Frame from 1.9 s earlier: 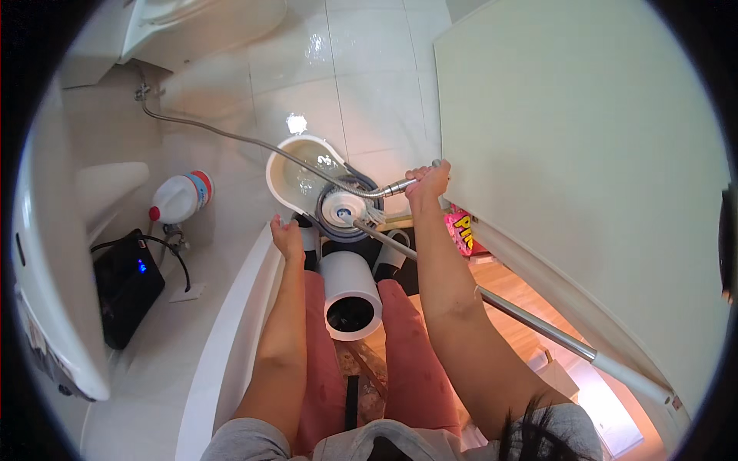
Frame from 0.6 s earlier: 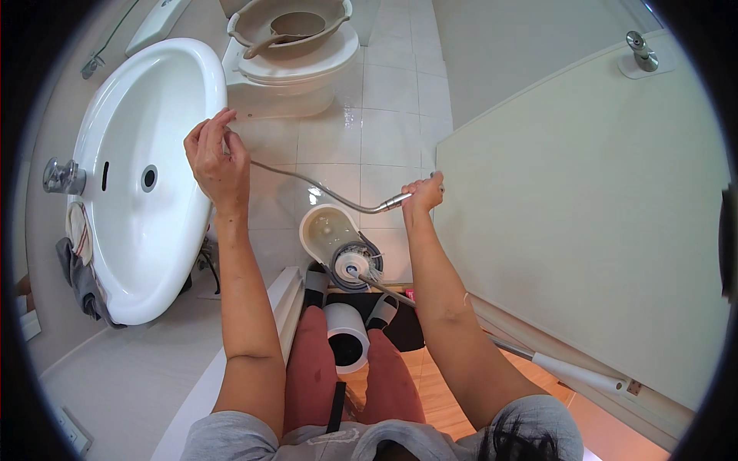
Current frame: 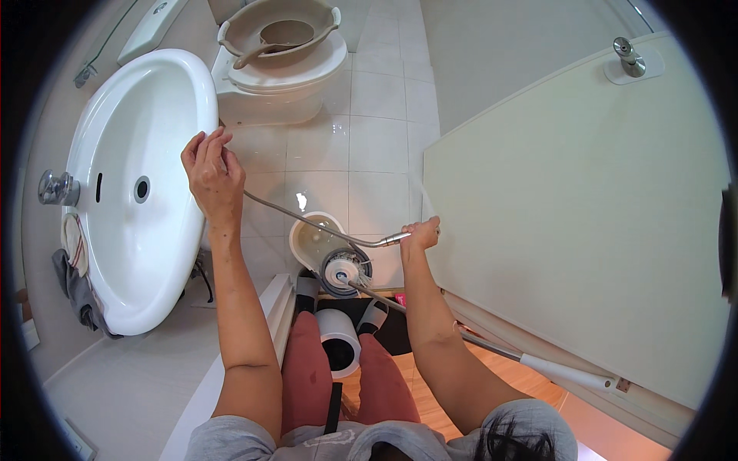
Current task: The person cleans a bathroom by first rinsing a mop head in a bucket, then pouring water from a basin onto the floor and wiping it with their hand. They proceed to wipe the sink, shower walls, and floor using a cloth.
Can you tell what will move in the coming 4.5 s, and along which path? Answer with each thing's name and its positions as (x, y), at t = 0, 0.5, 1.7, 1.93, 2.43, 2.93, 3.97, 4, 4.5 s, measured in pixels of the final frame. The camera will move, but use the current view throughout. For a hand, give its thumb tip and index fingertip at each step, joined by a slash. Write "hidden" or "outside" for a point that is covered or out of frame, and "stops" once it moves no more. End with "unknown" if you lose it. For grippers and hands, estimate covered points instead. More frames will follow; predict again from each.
chrome bidet sprayer with hose: (411, 235) (425, 192) (413, 177) (435, 156) (441, 148) (407, 164) (305, 213) (303, 211) (306, 231)
left hand: (223, 152)/(228, 137) (224, 153)/(229, 137) (292, 221)/(303, 206) (289, 217)/(298, 201) (291, 218)/(300, 201) (287, 228)/(293, 211) (283, 250)/(288, 237) (283, 250)/(287, 238) (282, 253)/(284, 242)
right hand: (434, 217)/(426, 226) (452, 169)/(441, 185) (436, 152)/(428, 166) (461, 133)/(450, 146) (463, 126)/(456, 137) (424, 134)/(421, 150) (293, 181)/(297, 205) (288, 180)/(292, 204) (290, 203)/(296, 226)

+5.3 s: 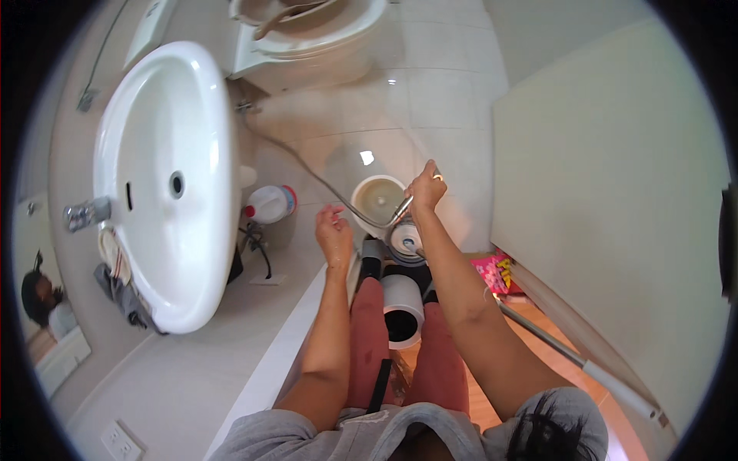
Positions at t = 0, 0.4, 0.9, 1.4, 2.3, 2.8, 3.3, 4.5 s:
chrome bidet sprayer with hose: (414, 197) (468, 223) (460, 243) (460, 206) (490, 113) (481, 95) (492, 74) outside
left hand: (337, 219)/(336, 206) (349, 219)/(352, 207) (354, 223)/(357, 210) (351, 218)/(352, 204) (367, 197)/(367, 185) (361, 194)/(362, 181) (365, 195)/(367, 184) (372, 183)/(372, 170)
right hand: (431, 160)/(422, 179) (500, 206)/(487, 212) (488, 234)/(475, 241) (491, 187)/(477, 199) (505, 72)/(502, 89) (495, 55)/(492, 74) (512, 27)/(507, 57) outside

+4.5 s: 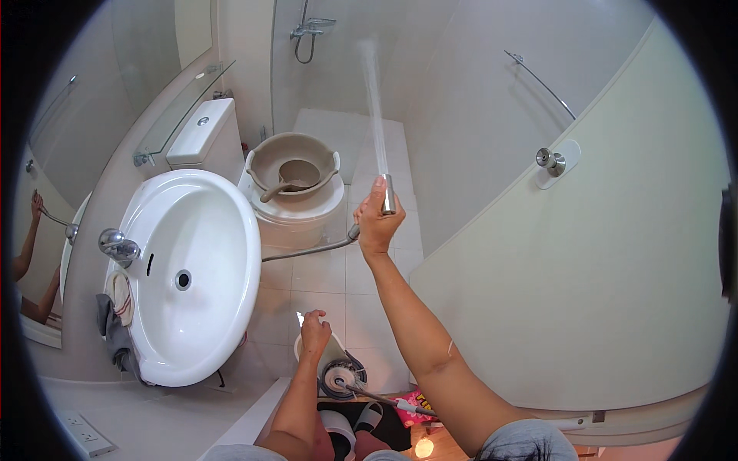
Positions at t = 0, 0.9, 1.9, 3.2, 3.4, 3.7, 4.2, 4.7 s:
chrome bidet sprayer with hose: (379, 207) (382, 247) (392, 297) (410, 269) (408, 266) (410, 260) (408, 256) (411, 263)
left hand: (322, 322)/(322, 314) (320, 335)/(320, 327) (322, 338)/(323, 331) stops
right hand: (379, 180)/(370, 202) (387, 214)/(382, 239) (405, 268)/(404, 279) (433, 241)/(421, 262) (431, 237)/(419, 259) (433, 230)/(419, 252) (431, 223)/(420, 247) (433, 233)/(420, 254)

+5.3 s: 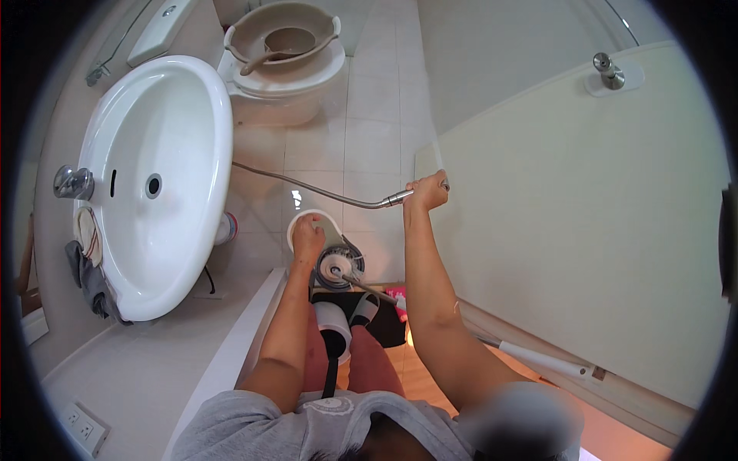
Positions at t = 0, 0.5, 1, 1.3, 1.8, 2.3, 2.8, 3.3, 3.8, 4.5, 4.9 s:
chrome bidet sprayer with hose: (413, 192) (405, 195) (366, 231) (320, 239) (304, 230) (387, 228) (380, 221) (412, 172) (406, 164) (400, 188) (399, 194)
left hand: (315, 227)/(316, 218) (316, 232)/(316, 223) (297, 245)/(295, 236) (269, 249)/(260, 239) (256, 249)/(245, 237) (277, 242)/(265, 229) (278, 239)/(268, 225) (289, 223)/(280, 208) (302, 230)/(295, 215) (447, 285)/(448, 262) (449, 275)/(446, 269)
right hand: (442, 171)/(431, 184) (433, 171)/(425, 182) (381, 203)/(379, 215) (323, 205)/(325, 221) (306, 199)/(305, 218) (409, 209)/(399, 218) (403, 197)/(394, 210) (438, 147)/(428, 162) (433, 137)/(420, 154) (414, 162)/(402, 178) (410, 168)/(399, 182)

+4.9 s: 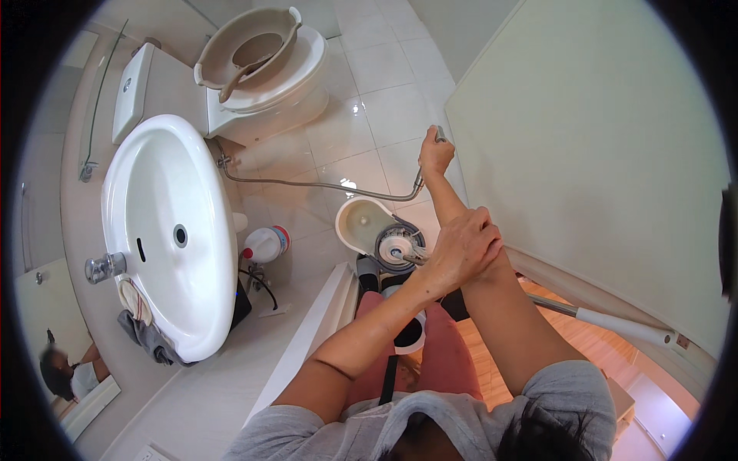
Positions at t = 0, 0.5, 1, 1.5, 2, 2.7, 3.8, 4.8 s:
chrome bidet sprayer with hose: (429, 158) (426, 174) (399, 222) (369, 228) (430, 197) (333, 247) (288, 233) (290, 232)
spin mop with metal handle: (536, 300) (536, 300) (536, 300) (536, 300) (536, 300) (536, 300) (500, 301) (496, 323)
white and grey spin mop bucket: (379, 233) (379, 233) (379, 233) (379, 233) (379, 233) (379, 233) (379, 233) (411, 231)
left hand: (501, 245)/(495, 238) (490, 262)/(489, 255) (368, 230)/(369, 233) (328, 236)/(330, 239) (372, 250)/(351, 229) (322, 238)/(330, 238) (284, 219)/(287, 218) (283, 219)/(279, 223)
right hand: (431, 127)/(426, 145) (439, 141)/(434, 155) (395, 185)/(401, 198) (362, 191)/(366, 209) (444, 168)/(441, 183) (321, 251)/(324, 247) (526, 311)/(516, 295) (523, 348)/(527, 331)

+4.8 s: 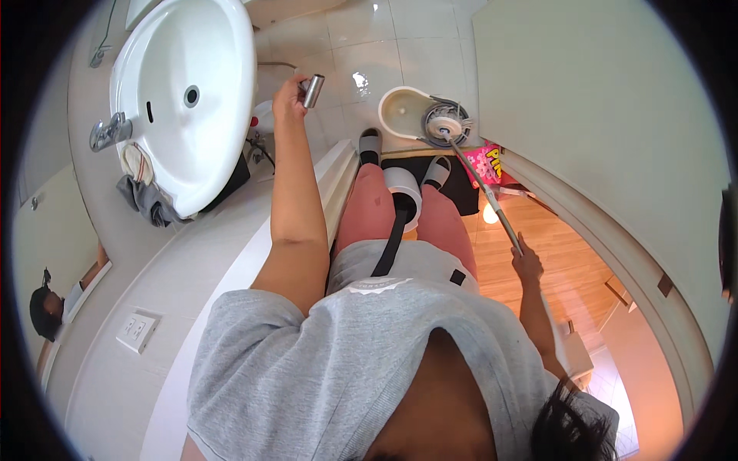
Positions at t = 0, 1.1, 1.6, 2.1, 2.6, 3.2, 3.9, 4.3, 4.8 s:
chrome bidet sprayer with hose: (309, 89) (326, 124) (365, 145) (372, 147) (369, 148) (370, 148) (373, 151) (374, 147) (357, 109)
spin mop with metal handle: (496, 207) (501, 216) (471, 213) (468, 188) (448, 151) stops
white and grey spin mop bucket: (423, 115) (448, 119) stops
left hand: (305, 76)/(300, 81) (325, 107)/(321, 104) (364, 131)/(349, 126) (371, 134)/(357, 128) (369, 135)/(354, 131) (370, 137)/(356, 134) (373, 138)/(359, 134) (374, 134)/(360, 132) (358, 94)/(364, 97)
right hand: (514, 249)/(520, 233) (504, 256)/(513, 239) (467, 212)/(470, 215) (467, 186)/(473, 190) (405, 144)/(406, 129) (390, 162)/(382, 157) (431, 156)/(430, 154) (452, 162)/(454, 160) (534, 238)/(535, 235)

